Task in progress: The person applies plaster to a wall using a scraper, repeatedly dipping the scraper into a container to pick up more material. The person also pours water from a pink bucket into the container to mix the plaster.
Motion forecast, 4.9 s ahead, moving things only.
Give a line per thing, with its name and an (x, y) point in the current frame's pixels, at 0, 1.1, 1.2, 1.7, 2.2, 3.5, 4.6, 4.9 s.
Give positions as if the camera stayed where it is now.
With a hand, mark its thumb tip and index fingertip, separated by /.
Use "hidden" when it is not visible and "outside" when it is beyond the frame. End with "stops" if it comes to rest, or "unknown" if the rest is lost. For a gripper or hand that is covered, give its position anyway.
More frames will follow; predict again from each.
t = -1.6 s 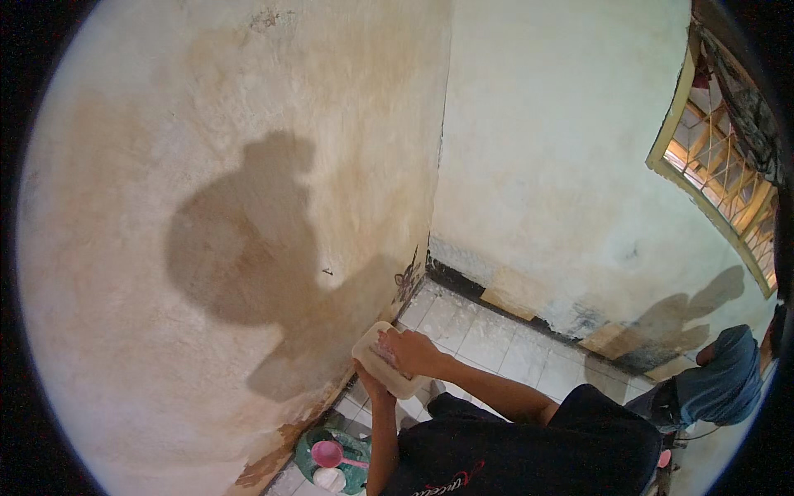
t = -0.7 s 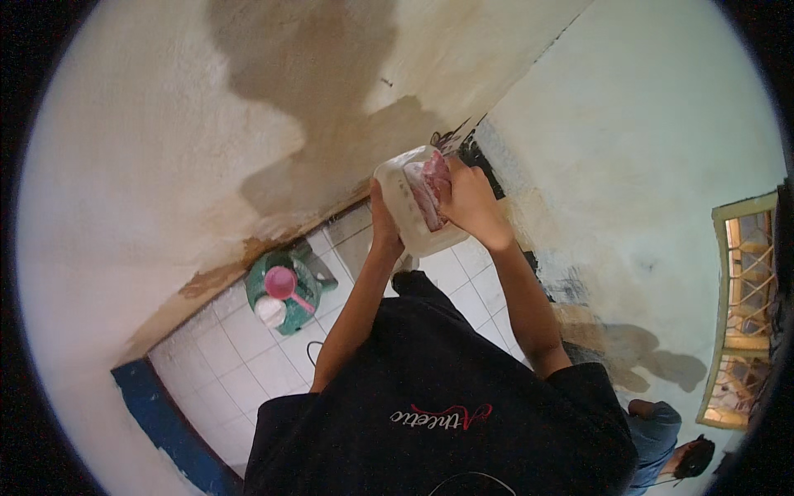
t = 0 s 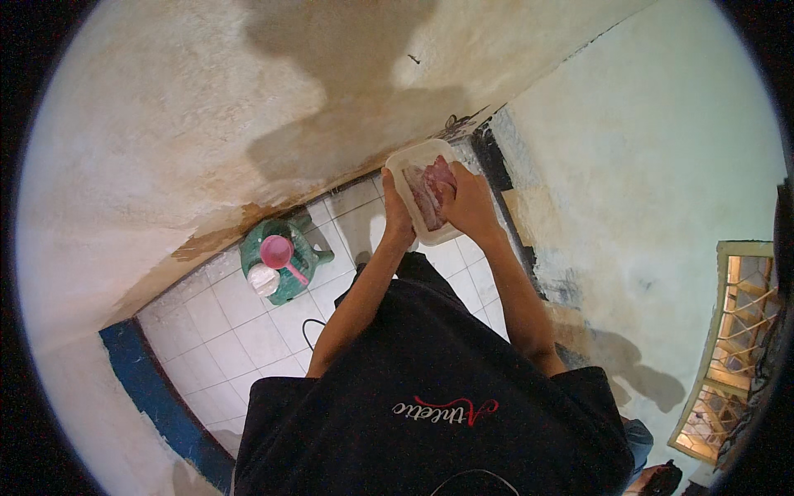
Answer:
translucent white plastic container: (429, 192) (410, 193) (412, 192) (405, 194) (413, 187) (423, 209) (412, 207) (426, 200)
red-handled plaster scraper: (432, 190) (409, 190) (414, 189) (411, 189) (415, 179) (427, 206) (446, 213) (457, 216)
left hand: (380, 171)/(418, 164) (368, 177)/(399, 167) (369, 177)/(400, 167) (361, 177)/(392, 166) (364, 174)/(399, 162) (382, 183)/(411, 184) (375, 182)/(402, 180) (397, 170)/(421, 170)
right hand: (445, 184)/(450, 174) (416, 202)/(424, 179) (418, 201)/(426, 178) (415, 191)/(422, 170) (418, 178)/(421, 156) (433, 200)/(433, 190) (455, 209)/(449, 201) (466, 216)/(460, 211)

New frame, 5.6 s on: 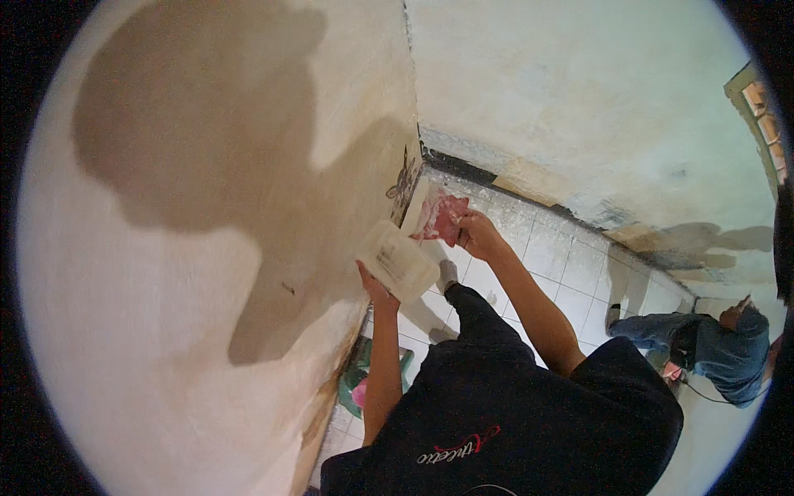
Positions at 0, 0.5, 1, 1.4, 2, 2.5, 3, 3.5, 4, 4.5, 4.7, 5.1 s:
translucent white plastic container: (398, 262) (392, 283) (391, 278) (392, 281) (390, 290) (392, 290) (391, 291) (394, 291) (397, 283) (396, 288) stops
red-handled plaster scraper: (439, 216) (421, 148) (408, 103) (416, 138) (426, 117) (414, 94) (417, 124) (422, 99) (417, 99) (420, 120) (411, 148) (411, 136)
left hand: (356, 265)/(378, 245) (376, 277)/(377, 271) (358, 271)/(371, 266) (363, 277)/(367, 274) (359, 289)/(368, 283) (386, 288)/(376, 283) (386, 286)/(371, 283) (358, 289)/(373, 280) (366, 276)/(375, 272) (372, 282)/(372, 282) (371, 283)/(376, 279) (389, 288)/(378, 287)
right hand: (449, 217)/(441, 214) (420, 146)/(421, 148) (410, 100)/(407, 105) (414, 136)/(413, 142) (426, 105)/(423, 118) (419, 92)/(420, 100) (415, 131)/(416, 128) (422, 115)/(422, 105) (418, 116)/(417, 103) (417, 133)/(417, 126) (414, 153)/(413, 145) (416, 146)/(415, 136)

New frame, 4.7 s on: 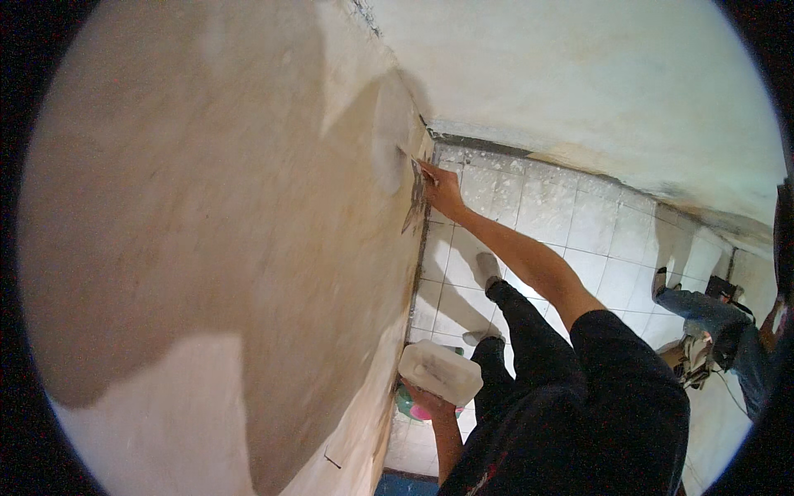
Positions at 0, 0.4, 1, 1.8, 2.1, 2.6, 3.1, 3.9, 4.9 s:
translucent white plastic container: (440, 373) (440, 375) (444, 373) hidden hidden (445, 382) (443, 386) (446, 391) (443, 403)
red-handled plaster scraper: (416, 164) (410, 138) (421, 142) (400, 84) (400, 136) (423, 139) (388, 175) (401, 118) (420, 196)
left hand: (410, 380)/(414, 361) (432, 376)/(417, 364) (422, 371)/(422, 357) unknown
right hand: (422, 171)/(416, 158) (421, 152)/(416, 137) (426, 164)/(418, 150) (404, 112)/(395, 85) (412, 153)/(398, 122) (425, 161)/(416, 136) (410, 186)/(400, 166) (407, 148)/(401, 129) (422, 207)/(415, 192)

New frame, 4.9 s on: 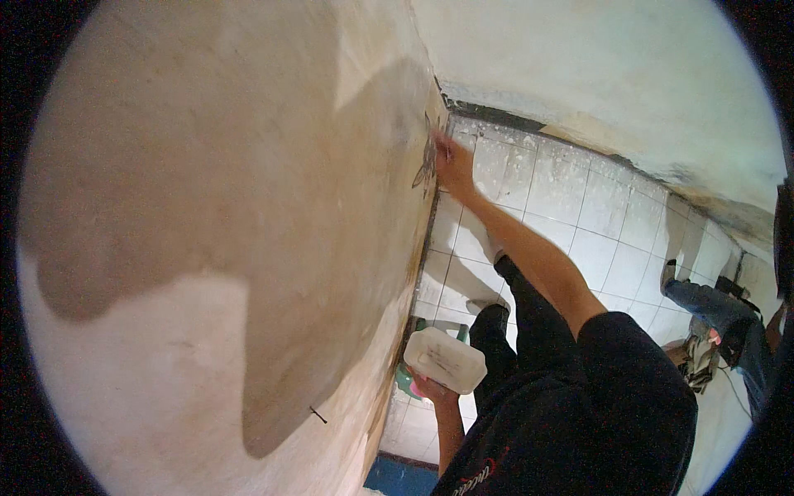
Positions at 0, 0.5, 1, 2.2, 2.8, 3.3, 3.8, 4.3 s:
translucent white plastic container: (444, 361) (443, 364) (446, 364) (436, 373) (434, 375) (433, 377) (435, 379) (440, 386)
red-handled plaster scraper: (437, 136) (432, 181) (418, 186) (411, 131) (406, 91) (416, 119) (370, 176) (429, 128)
left hand: (413, 366)/(421, 345) (414, 368)/(424, 349) (411, 371)/(422, 349) (414, 380)/(415, 362) (401, 384)/(411, 363) (398, 388)/(409, 364) (404, 388)/(413, 366) (422, 390)/(413, 374)
right hand: (438, 147)/(432, 132) (443, 182)/(435, 172) (431, 190)/(427, 178) (413, 167)/(406, 146) (405, 132)/(399, 116) (422, 144)/(420, 130) (394, 218)/(380, 198) (440, 148)/(434, 131)

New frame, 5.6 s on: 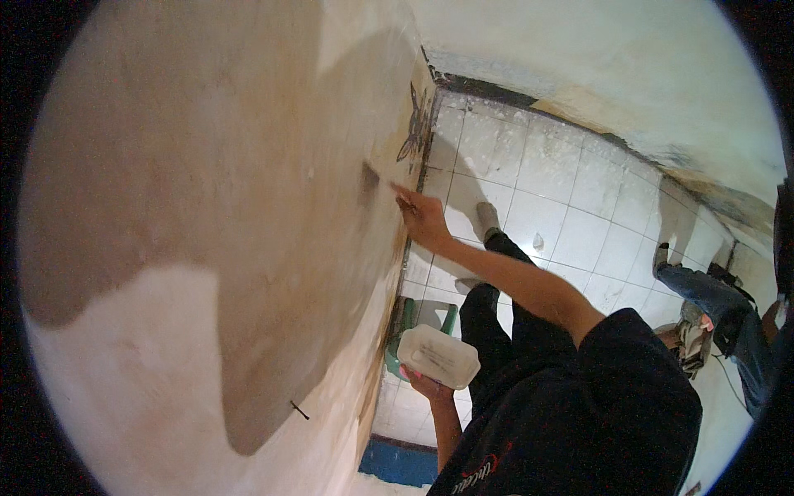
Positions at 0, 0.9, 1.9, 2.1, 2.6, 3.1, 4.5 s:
translucent white plastic container: (438, 356) (432, 348) (449, 329) (450, 327) (444, 333) (442, 346) (440, 349)
red-handled plaster scraper: (387, 181) (446, 60) (422, 75) (411, 142) (389, 203) (392, 192) (396, 80)
left hand: (407, 363)/(409, 344) (399, 357)/(409, 336) (415, 334)/(419, 316) (418, 328)/(424, 314) (417, 337)/(422, 321) (414, 346)/(418, 331) (409, 352)/(420, 334)
right hand: (403, 187)/(398, 171) (448, 74)/(445, 64) (425, 99)/(421, 87) (428, 158)/(415, 142) (410, 218)/(394, 198) (413, 202)/(400, 186) (414, 103)/(402, 91)

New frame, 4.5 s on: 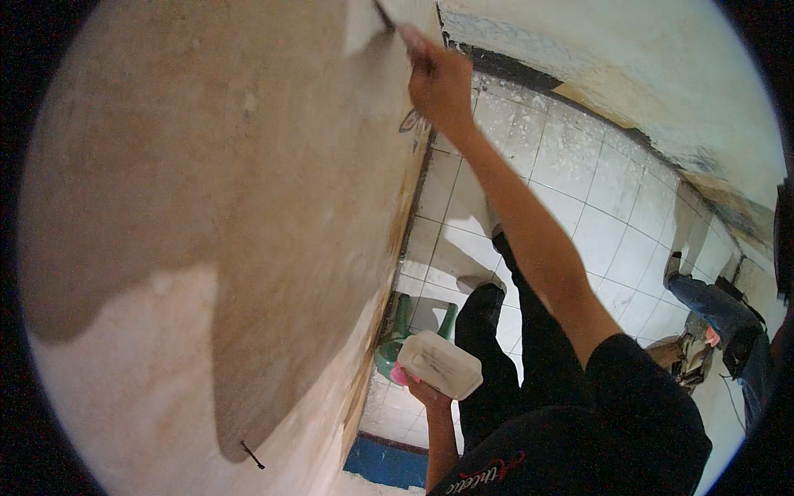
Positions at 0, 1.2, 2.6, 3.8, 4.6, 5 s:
translucent white plastic container: (439, 365) (450, 341) (448, 346) (444, 363) (444, 373) (428, 383)
red-handled plaster scraper: (397, 22) (438, 16) (422, 121) (435, 81) (358, 214) (410, 170)
left hand: (403, 368)/(416, 346) (417, 346)/(420, 323) (411, 345)/(422, 327) (407, 367)/(419, 343) (417, 381)/(418, 356) (389, 401)/(400, 369)
right hand: (419, 53)/(405, 38) (452, 34)/(443, 19) (433, 150)/(421, 131) (440, 96)/(437, 86) (361, 232)/(364, 232) (413, 146)/(403, 186)

